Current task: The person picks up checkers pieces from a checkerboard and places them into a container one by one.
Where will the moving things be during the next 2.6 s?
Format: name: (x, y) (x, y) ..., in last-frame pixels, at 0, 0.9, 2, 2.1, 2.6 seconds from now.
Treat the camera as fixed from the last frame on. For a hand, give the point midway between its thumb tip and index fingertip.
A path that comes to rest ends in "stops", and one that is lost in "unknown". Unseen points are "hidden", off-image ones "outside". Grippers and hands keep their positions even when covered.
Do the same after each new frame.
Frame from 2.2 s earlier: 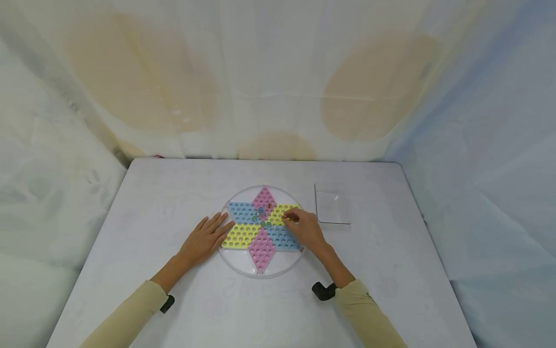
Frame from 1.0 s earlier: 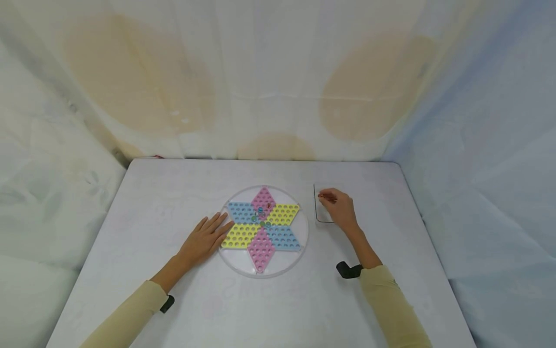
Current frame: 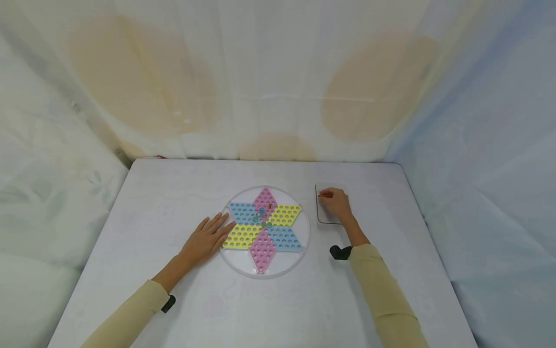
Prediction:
right hand: (324, 196) (323, 197) (324, 195) (324, 194) (313, 193)

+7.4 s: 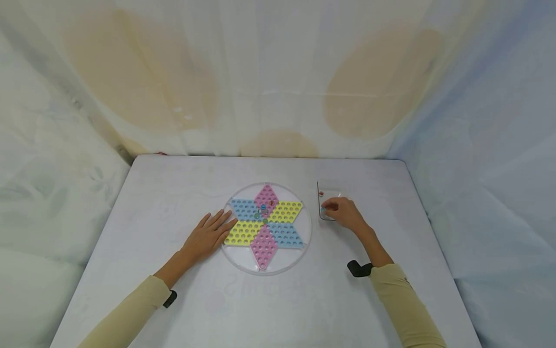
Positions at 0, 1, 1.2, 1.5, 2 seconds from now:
right hand: (328, 210) (327, 215) (327, 214) (327, 206) (311, 203)

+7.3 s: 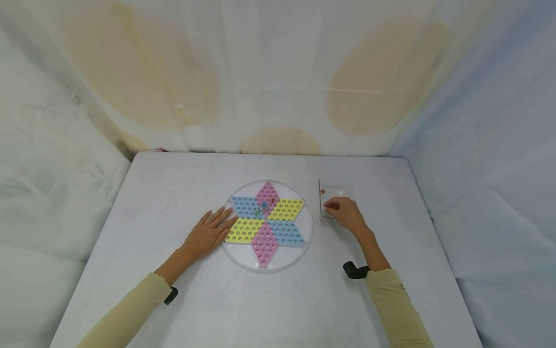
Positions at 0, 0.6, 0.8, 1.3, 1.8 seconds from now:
green glass marble: (325, 208) hidden hidden hidden (334, 216)
right hand: (329, 209) (326, 203) (321, 200) (303, 201) (289, 203)

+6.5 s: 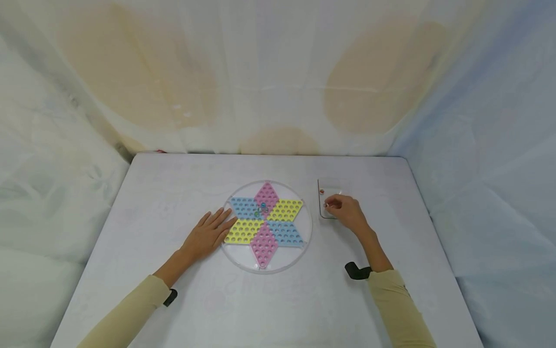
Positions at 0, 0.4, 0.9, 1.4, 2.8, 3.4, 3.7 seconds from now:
right hand: (330, 206) (328, 210) (328, 210) (328, 210) (323, 200) (303, 201) (293, 202)

